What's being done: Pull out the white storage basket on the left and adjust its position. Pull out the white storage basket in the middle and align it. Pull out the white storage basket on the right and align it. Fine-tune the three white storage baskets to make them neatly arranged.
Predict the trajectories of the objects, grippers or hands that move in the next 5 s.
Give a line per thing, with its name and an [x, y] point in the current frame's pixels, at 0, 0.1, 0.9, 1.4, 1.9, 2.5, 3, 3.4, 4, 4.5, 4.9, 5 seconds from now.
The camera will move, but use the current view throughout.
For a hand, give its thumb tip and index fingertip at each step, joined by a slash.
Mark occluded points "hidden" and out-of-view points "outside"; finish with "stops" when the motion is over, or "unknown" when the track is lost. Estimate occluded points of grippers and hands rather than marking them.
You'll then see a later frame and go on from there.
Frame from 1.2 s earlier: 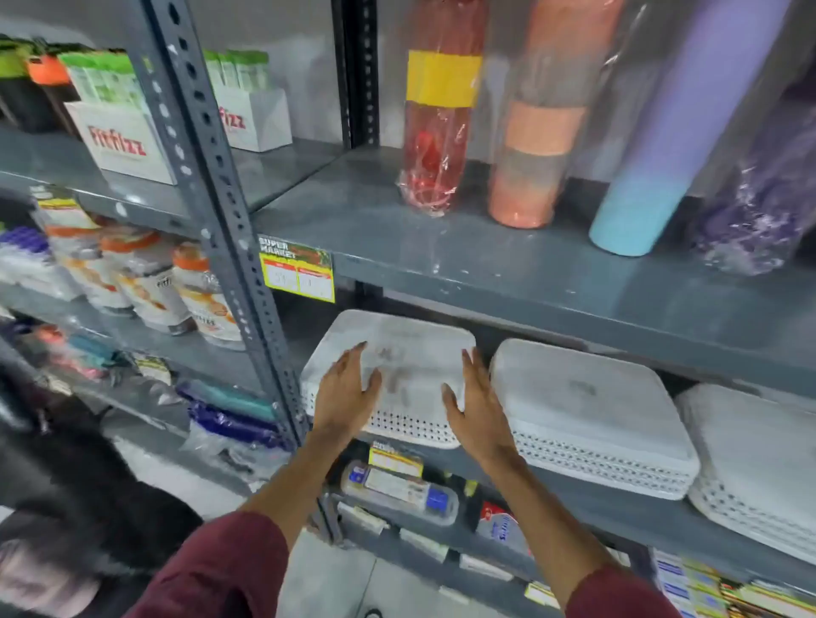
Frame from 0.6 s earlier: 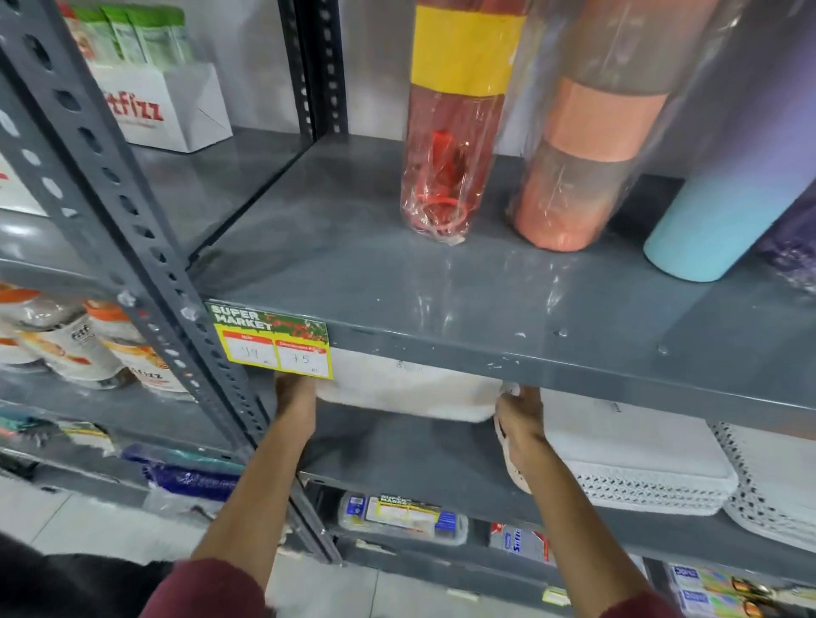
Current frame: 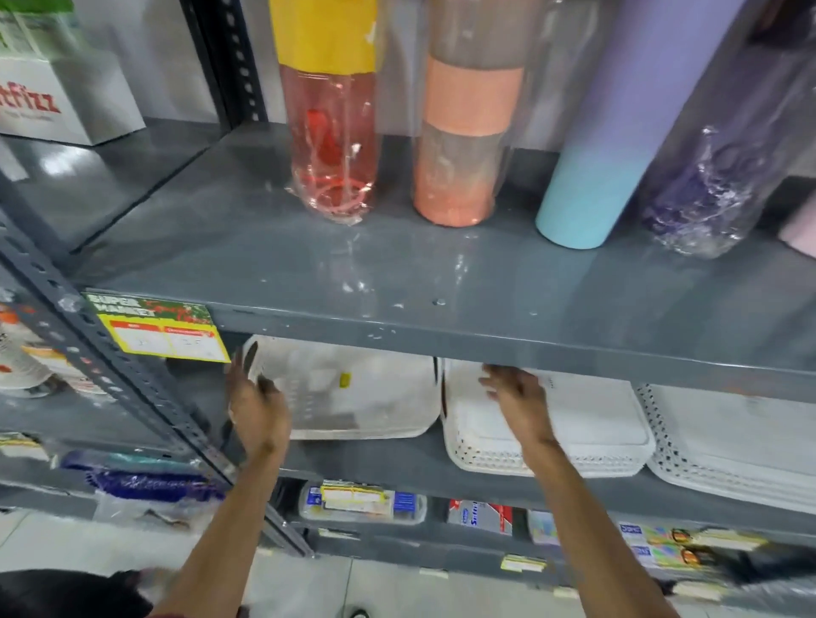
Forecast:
white perforated storage basket: [344, 389] [336, 383] [336, 383] [336, 383] [336, 383] [336, 383] [336, 383] [336, 383] [338, 392] [332, 414] [337, 385] [340, 379]
white perforated storage basket: [548, 418] [548, 418] [559, 402] [561, 407] [566, 405] [566, 405] [566, 405] [566, 405] [546, 417] [553, 432] [543, 404] [544, 400]
white perforated storage basket: [737, 440] [737, 440] [737, 440] [737, 440] [725, 432] [792, 420] [789, 445] [806, 453] [771, 452] [794, 468] [763, 438] [759, 433]
left hand: [257, 386]/[241, 357] [345, 385]/[342, 359] [458, 349]/[450, 355] [468, 360]/[457, 377] [710, 443]/[680, 450] [691, 401]/[702, 403] [686, 407]/[690, 382] [471, 371]/[429, 360] [452, 385]/[438, 378] [453, 399]/[441, 388] [450, 365]/[430, 360] [449, 362]/[431, 363]
right hand: [487, 365]/[477, 375] [560, 378]/[557, 378] [651, 421]/[658, 375] [665, 416]/[638, 432] outside outside outside [676, 405]/[682, 401] [647, 402]/[641, 388] [655, 416]/[651, 398] [632, 388]/[627, 374] [637, 384]/[631, 370]

